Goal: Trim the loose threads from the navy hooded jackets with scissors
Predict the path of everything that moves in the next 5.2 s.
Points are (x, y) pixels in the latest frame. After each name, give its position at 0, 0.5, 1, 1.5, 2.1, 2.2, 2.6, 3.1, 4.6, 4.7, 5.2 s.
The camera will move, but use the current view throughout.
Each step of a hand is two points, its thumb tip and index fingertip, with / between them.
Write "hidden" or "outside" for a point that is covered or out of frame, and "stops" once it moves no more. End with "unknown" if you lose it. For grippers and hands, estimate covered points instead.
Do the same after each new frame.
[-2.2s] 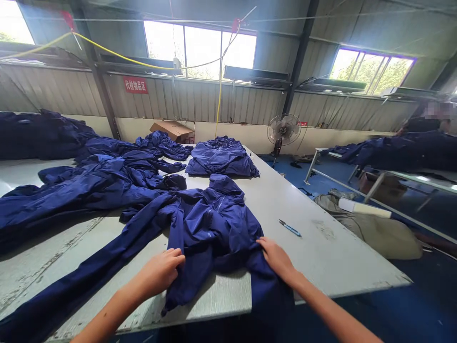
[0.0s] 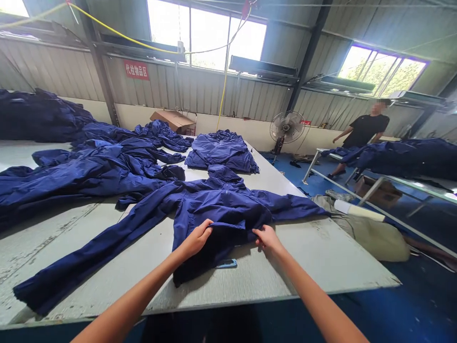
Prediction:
navy hooded zip jacket: (218, 217) (223, 221) (222, 227) (226, 213) (223, 208) (219, 208) (224, 206) stops
left hand: (211, 227)/(216, 228) (182, 240)/(188, 234) (196, 215)/(197, 205) (200, 208)/(202, 202) (191, 219)/(192, 211) (191, 215)/(192, 208) (190, 212)/(191, 207) (184, 204)/(181, 214) (185, 205)/(178, 217) stops
right hand: (251, 232)/(254, 231) (261, 249)/(259, 235) (245, 221)/(248, 211) (245, 209)/(244, 201) (239, 210)/(239, 211) (231, 206)/(232, 209) (229, 208)/(231, 218) (227, 212)/(230, 223) stops

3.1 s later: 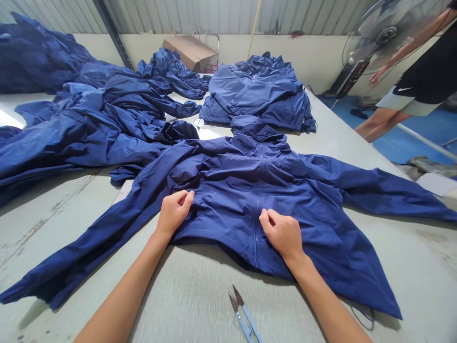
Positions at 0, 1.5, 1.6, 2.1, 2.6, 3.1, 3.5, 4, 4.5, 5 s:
left hand: (192, 192)/(189, 206) (194, 192)/(185, 210) (194, 193)/(184, 210) (194, 193)/(185, 210) (193, 192)/(185, 210) (192, 192)/(185, 209) (193, 192)/(185, 209) (193, 192)/(184, 209) (195, 192)/(186, 210) (200, 214)/(202, 204)

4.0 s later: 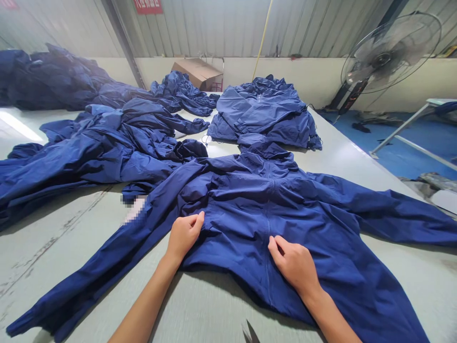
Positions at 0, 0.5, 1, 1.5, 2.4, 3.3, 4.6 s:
navy hooded zip jacket: (266, 224) (266, 226) (265, 220) (269, 237) (269, 237) (269, 237) (284, 252)
light blue thread snips: (253, 336) (253, 336) (253, 336) (260, 332) outside outside (332, 257)
left hand: (204, 214)/(194, 232) (206, 215)/(196, 233) (210, 238)/(212, 227) (210, 282)/(214, 257) (210, 282)/(214, 259) (208, 285)/(212, 267) (201, 292)/(204, 291)
right hand: (272, 238)/(275, 254) (271, 237)/(273, 247) (274, 245)/(274, 253) outside outside outside (328, 263)/(315, 251)

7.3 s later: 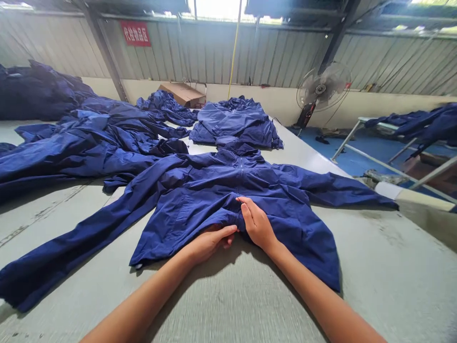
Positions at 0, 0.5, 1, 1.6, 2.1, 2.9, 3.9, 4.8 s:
navy hooded zip jacket: (237, 198) (233, 193) (234, 195) (236, 196) (235, 196) (232, 196) (228, 196) (228, 196)
light blue thread snips: hidden (243, 212) (240, 219) (241, 219) (239, 215) (232, 215) stops
left hand: (237, 225)/(234, 235) (227, 219)/(221, 224) (228, 216)/(223, 222) (225, 215)/(218, 223) (225, 217)/(217, 224) (225, 215)/(217, 230) (223, 218)/(212, 229) (224, 220)/(214, 228)
right hand: (242, 206)/(233, 201) (240, 212)/(234, 202) (237, 219)/(233, 213) (234, 218)/(232, 212) (237, 217)/(234, 211) (235, 219)/(231, 213) (236, 222)/(231, 216) (235, 222)/(228, 216)

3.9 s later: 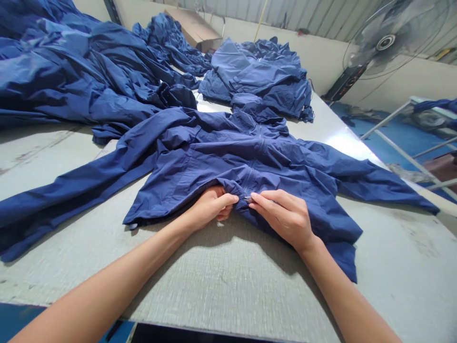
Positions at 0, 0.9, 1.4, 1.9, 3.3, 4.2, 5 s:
light blue thread snips: (251, 199) (249, 200) (260, 197) hidden (264, 205) (261, 214) (265, 209)
left hand: (239, 198)/(223, 208) (240, 200)/(226, 207) (242, 195)/(234, 209) (245, 199)/(233, 210) (247, 204)/(248, 206) (248, 209)/(247, 214) (244, 206)/(237, 215)
right hand: (254, 205)/(249, 198) (253, 205)/(246, 198) (256, 199)/(252, 189) (263, 196)/(254, 192) (255, 202)/(253, 203) (255, 208)/(251, 211) (252, 204)/(252, 203)

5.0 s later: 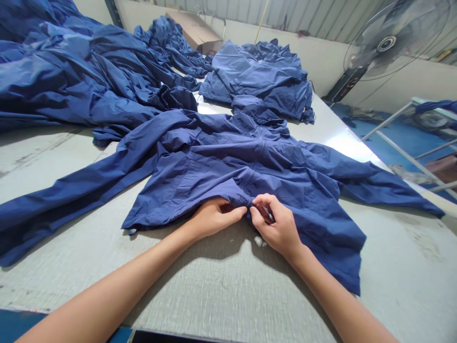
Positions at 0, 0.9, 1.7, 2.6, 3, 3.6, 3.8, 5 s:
navy hooded zip jacket: (253, 174) (254, 174) (254, 175) (254, 175) (254, 175) (258, 191) (258, 191) (244, 206)
light blue thread snips: (267, 213) (267, 212) (254, 206) (247, 207) (270, 221) (320, 247) (322, 263) outside
left hand: (245, 210)/(238, 218) (245, 207)/(237, 215) (241, 204)/(250, 201) (242, 207)/(232, 214) (242, 207)/(239, 213) (184, 276)/(203, 248) (149, 275)/(166, 242) unknown
right hand: (254, 208)/(253, 207) (256, 207)/(255, 207) (252, 211)/(248, 202) (251, 212)/(244, 208) (256, 212)/(249, 208) (297, 239)/(302, 224) (307, 257)/(305, 249) outside

